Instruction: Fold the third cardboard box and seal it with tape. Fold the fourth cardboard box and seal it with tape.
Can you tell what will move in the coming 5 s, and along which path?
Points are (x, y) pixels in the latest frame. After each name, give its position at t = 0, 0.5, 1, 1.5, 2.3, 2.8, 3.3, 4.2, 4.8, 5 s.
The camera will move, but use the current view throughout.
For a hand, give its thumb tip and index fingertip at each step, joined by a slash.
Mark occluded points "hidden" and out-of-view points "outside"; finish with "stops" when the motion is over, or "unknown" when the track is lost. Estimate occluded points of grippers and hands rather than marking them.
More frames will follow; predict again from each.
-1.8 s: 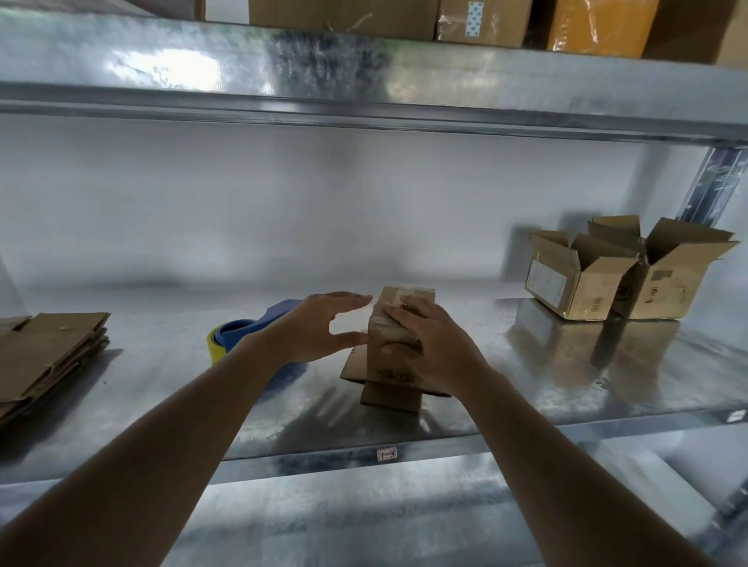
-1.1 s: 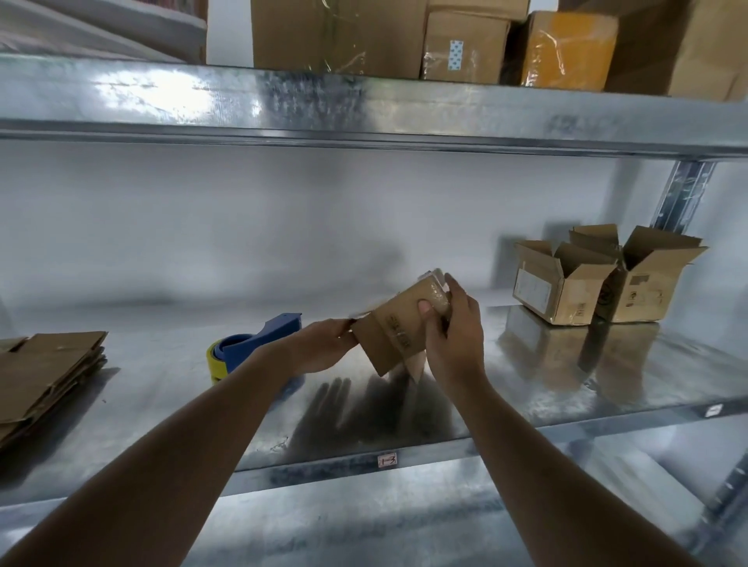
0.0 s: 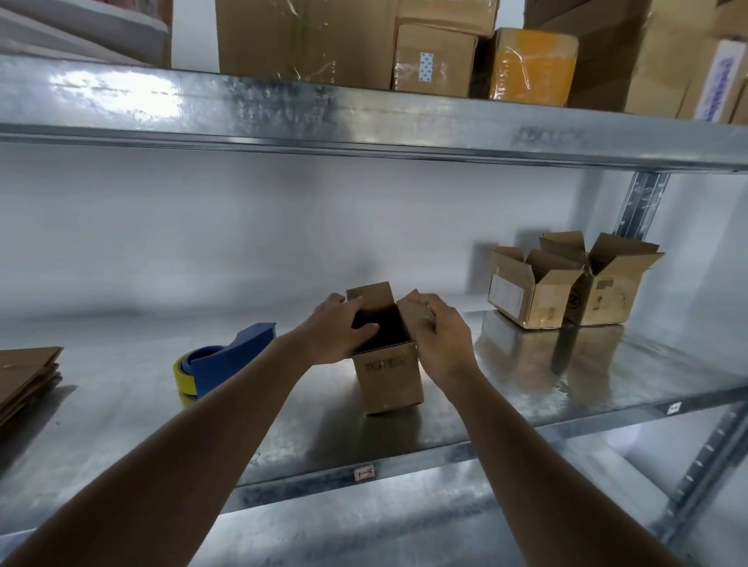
small narrow cardboard box: (385, 357) (381, 356) (392, 354) (446, 321) (461, 306) (471, 302) (467, 291) stops
left hand: (382, 324)/(370, 322) (379, 352)/(357, 332) (397, 349)/(382, 324) (459, 312)/(439, 299) (476, 297)/(454, 280) (486, 292)/(464, 281) (493, 286)/(474, 287) (501, 356)/(461, 321) (192, 494)/(154, 426) (21, 559)/(9, 463)
right hand: (421, 314)/(411, 299) (394, 337)/(411, 352) (398, 332)/(419, 325) (474, 306)/(485, 292) (493, 286)/(494, 278) (508, 279)/(505, 278) (518, 277)/(515, 289) (525, 347)/(499, 336) (235, 468)/(238, 443) (82, 519)/(109, 482)

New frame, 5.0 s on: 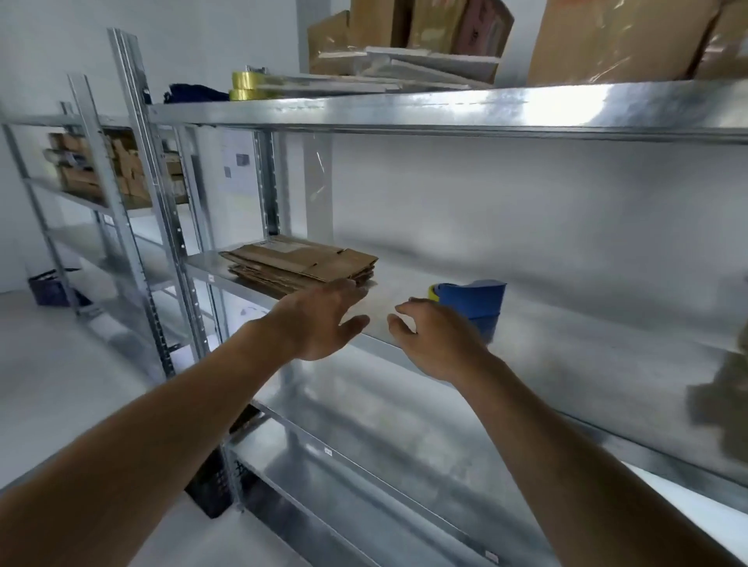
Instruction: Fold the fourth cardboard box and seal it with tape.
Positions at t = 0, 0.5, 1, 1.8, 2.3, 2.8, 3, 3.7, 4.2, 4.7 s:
long cardboard box with white shipping label: (300, 258) (300, 258) (300, 258) (296, 255) (301, 254) (310, 252) (310, 248) (329, 263) (355, 266) (388, 276)
left hand: (371, 315)/(371, 283) (310, 279)/(311, 260) (294, 251)/(294, 242) (283, 246)/(286, 240) (291, 234)/(282, 241) (289, 219)/(294, 219) (278, 213)/(289, 217) (283, 261)/(300, 236) (309, 273)/(326, 239) (344, 285)/(351, 201)
right hand: (391, 313)/(398, 312) (331, 270)/(343, 287) (319, 249)/(331, 256) (323, 252)/(333, 268) (309, 245)/(357, 261) (331, 239)/(369, 239) (346, 235)/(371, 240) (383, 243)/(400, 244) (408, 257)/(436, 260) (449, 285)/(499, 269)

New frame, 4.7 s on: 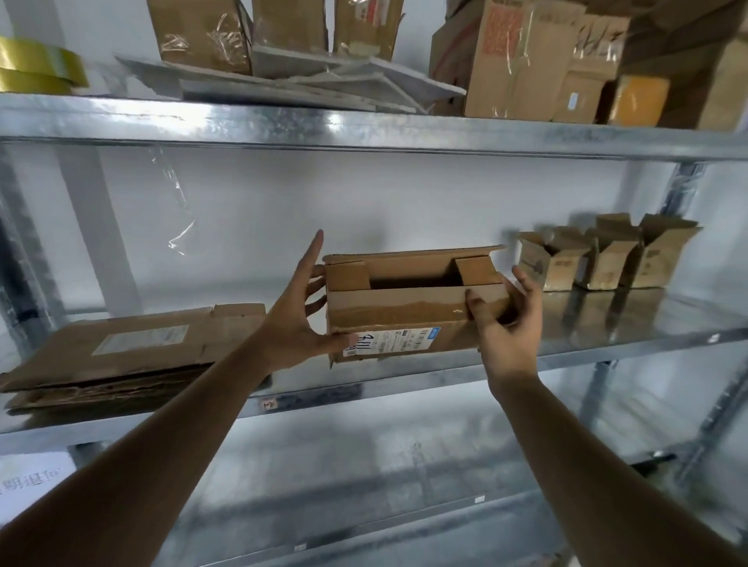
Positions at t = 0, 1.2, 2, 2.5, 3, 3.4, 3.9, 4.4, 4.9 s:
long cardboard box with white shipping label: (415, 307) (525, 293) (497, 280) (518, 295) (511, 301) (516, 301) (509, 303) (502, 301) (518, 302)
left hand: (359, 338)/(324, 238) (479, 281)/(473, 261) (452, 265)/(456, 254) (462, 284)/(459, 269) (462, 298)/(461, 280) (472, 298)/(469, 281) (487, 301)/(475, 282) (473, 292)/(486, 286) (464, 299)/(484, 287)
right hand: (474, 295)/(511, 269) (564, 265)/(573, 253) (543, 283)/(546, 294) (578, 271)/(573, 292) (568, 272)/(572, 292) (538, 264)/(551, 256) (528, 278)/(548, 271) (501, 286)/(490, 277) (490, 293)/(494, 290)

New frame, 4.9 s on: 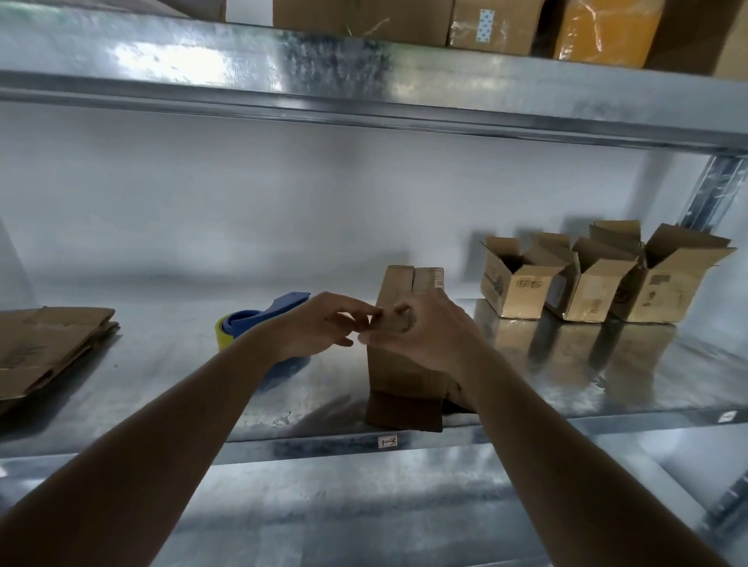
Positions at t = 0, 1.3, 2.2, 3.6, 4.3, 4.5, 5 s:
long cardboard box with white shipping label: (410, 345) (455, 337) (452, 317) (427, 342) (412, 345) (406, 344) (406, 347)
blue tape dispenser with yellow roll: (259, 324) (259, 324) (259, 324) (259, 324) (259, 324) (268, 322) (276, 310)
left hand: (347, 330)/(377, 315) (366, 348)/(376, 340) (385, 328)/(387, 319) (370, 313)/(382, 301) (356, 301)/(364, 303) (291, 308)/(289, 294) (266, 314)/(269, 284)
right hand: (356, 332)/(388, 322) (450, 337)/(469, 308) (486, 296)/(494, 300) (445, 333)/(444, 311) (417, 308)/(411, 294) (411, 308)/(405, 293) (412, 309)/(404, 294)

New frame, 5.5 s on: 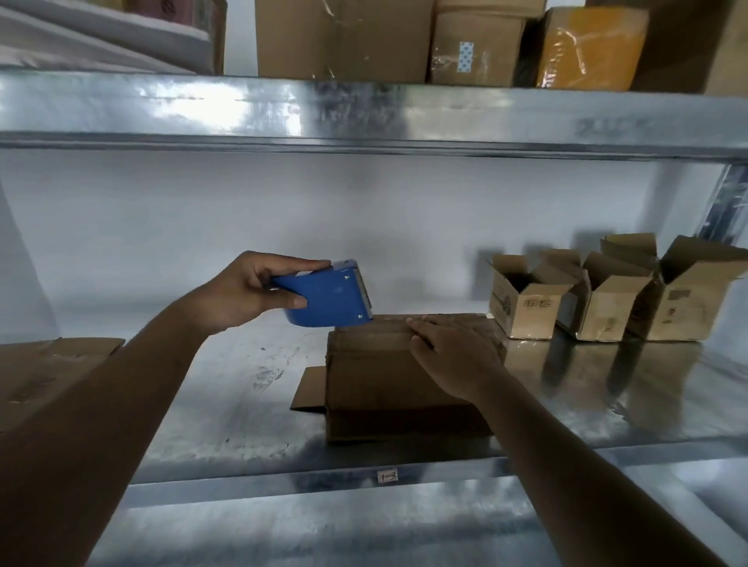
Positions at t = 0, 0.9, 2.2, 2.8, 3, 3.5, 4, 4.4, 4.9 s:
blue tape dispenser with yellow roll: (324, 296) (370, 308) (367, 302) (392, 302) (394, 305) (369, 306) (330, 310) (326, 295) (340, 295)
left hand: (302, 302)/(322, 265) (347, 307)/(376, 278) (369, 295)/(384, 271) (398, 301)/(406, 271) (399, 303)/(409, 274) (367, 307)/(378, 277) (328, 312)/(337, 282) (334, 285)/(343, 264) (364, 279)/(365, 268)
right hand: (413, 333)/(410, 317) (424, 305)/(428, 305) (451, 297)/(450, 313) (483, 293)/(465, 300) (482, 302)/(468, 316) (477, 307)/(474, 320) (470, 308)/(472, 321) (472, 308)/(467, 321) (485, 315)/(490, 320)

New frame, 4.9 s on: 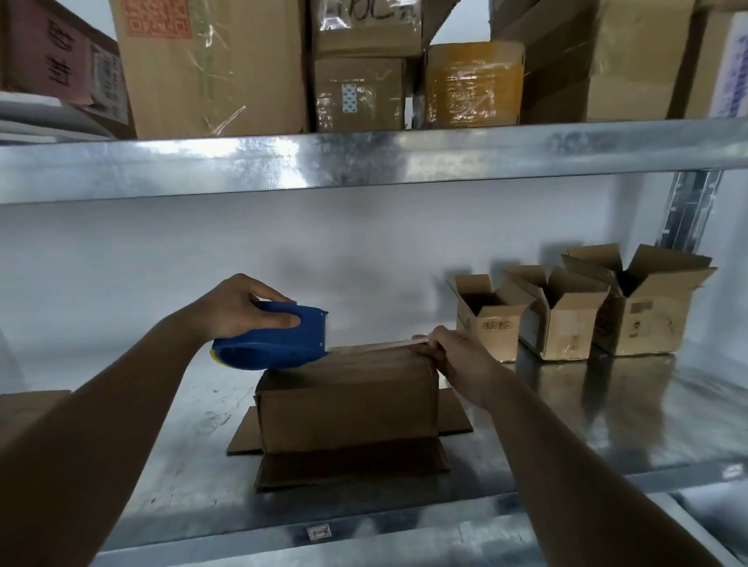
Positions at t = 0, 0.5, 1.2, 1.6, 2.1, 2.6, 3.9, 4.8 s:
long cardboard box with white shipping label: (348, 407) (348, 407) (348, 407) (348, 407) (346, 412) (342, 414) (319, 414) (310, 413)
blue tape dispenser with yellow roll: (271, 337) (285, 336) (289, 339) (287, 340) (274, 332) (257, 345) (192, 383) (184, 400)
left hand: (296, 318)/(300, 305) (312, 318)/(315, 310) (320, 324)/(318, 317) (317, 322)/(318, 316) (306, 306)/(305, 306) (289, 320)/(287, 319) (209, 350)/(216, 345) (201, 369)/(206, 365)
right hand: (431, 345)/(429, 352) (441, 359)/(447, 364) (419, 377)/(417, 389) (380, 345)/(383, 316) (366, 368)/(373, 328) (367, 366)/(366, 336) (282, 372)/(298, 346) (279, 376)/(279, 351)

